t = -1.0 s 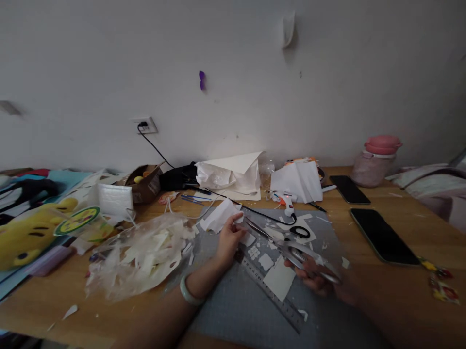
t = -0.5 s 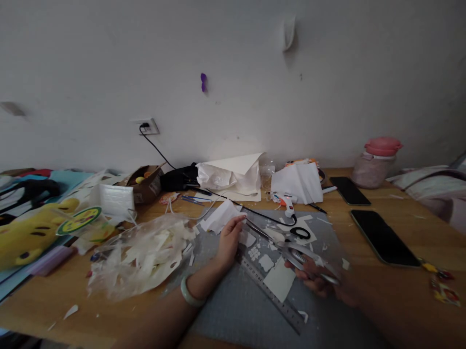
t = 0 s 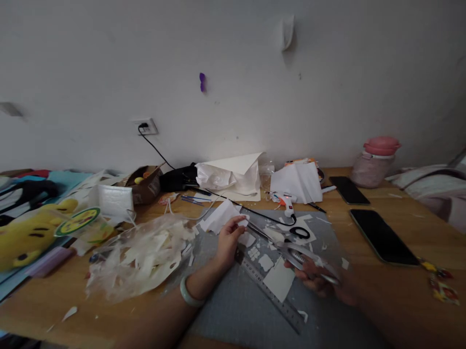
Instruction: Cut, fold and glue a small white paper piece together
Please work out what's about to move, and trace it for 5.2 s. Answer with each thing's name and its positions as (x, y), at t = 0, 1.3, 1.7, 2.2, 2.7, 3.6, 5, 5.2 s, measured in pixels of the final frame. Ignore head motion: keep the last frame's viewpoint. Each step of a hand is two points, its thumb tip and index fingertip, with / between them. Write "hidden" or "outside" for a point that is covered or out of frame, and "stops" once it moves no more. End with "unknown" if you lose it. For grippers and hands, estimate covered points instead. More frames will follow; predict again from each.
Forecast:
left hand: (245, 227)/(245, 218) (253, 232)/(248, 219) stops

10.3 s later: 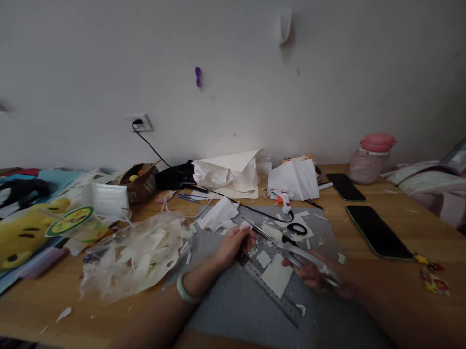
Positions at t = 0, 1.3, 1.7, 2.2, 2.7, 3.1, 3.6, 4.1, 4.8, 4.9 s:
left hand: (251, 226)/(253, 239) (250, 227)/(246, 239) (249, 228)/(247, 245) (250, 228)/(245, 240) (251, 224)/(254, 238) (252, 226)/(251, 239) stops

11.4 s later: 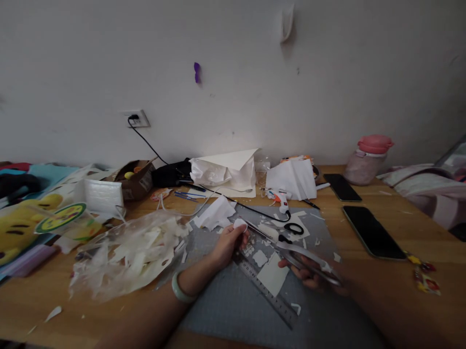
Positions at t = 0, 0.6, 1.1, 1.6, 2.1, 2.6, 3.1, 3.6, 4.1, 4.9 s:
left hand: (247, 225)/(247, 236) (248, 225)/(247, 236) (245, 229)/(246, 237) (248, 228)/(246, 239) (247, 226)/(246, 236) (243, 220)/(242, 232) (243, 222)/(240, 235) (243, 224)/(239, 236) (240, 223)/(236, 233) (244, 225)/(240, 234)
right hand: (299, 258)/(284, 267) (292, 266)/(282, 267) (297, 248)/(283, 269) (294, 273)/(283, 267) (291, 268)/(282, 266) (299, 258)/(281, 266) (295, 265)/(282, 270) (294, 272)/(281, 269) stops

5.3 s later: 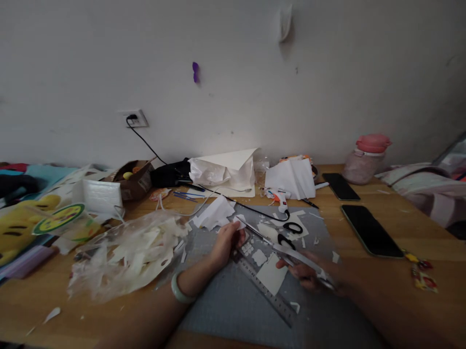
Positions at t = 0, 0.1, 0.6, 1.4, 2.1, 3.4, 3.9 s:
right hand: (290, 269)/(281, 268) (290, 269)/(281, 268) (298, 248)/(281, 268) (295, 276)/(281, 267) (292, 270)/(281, 267) (301, 265)/(281, 271) (293, 271)/(280, 272)

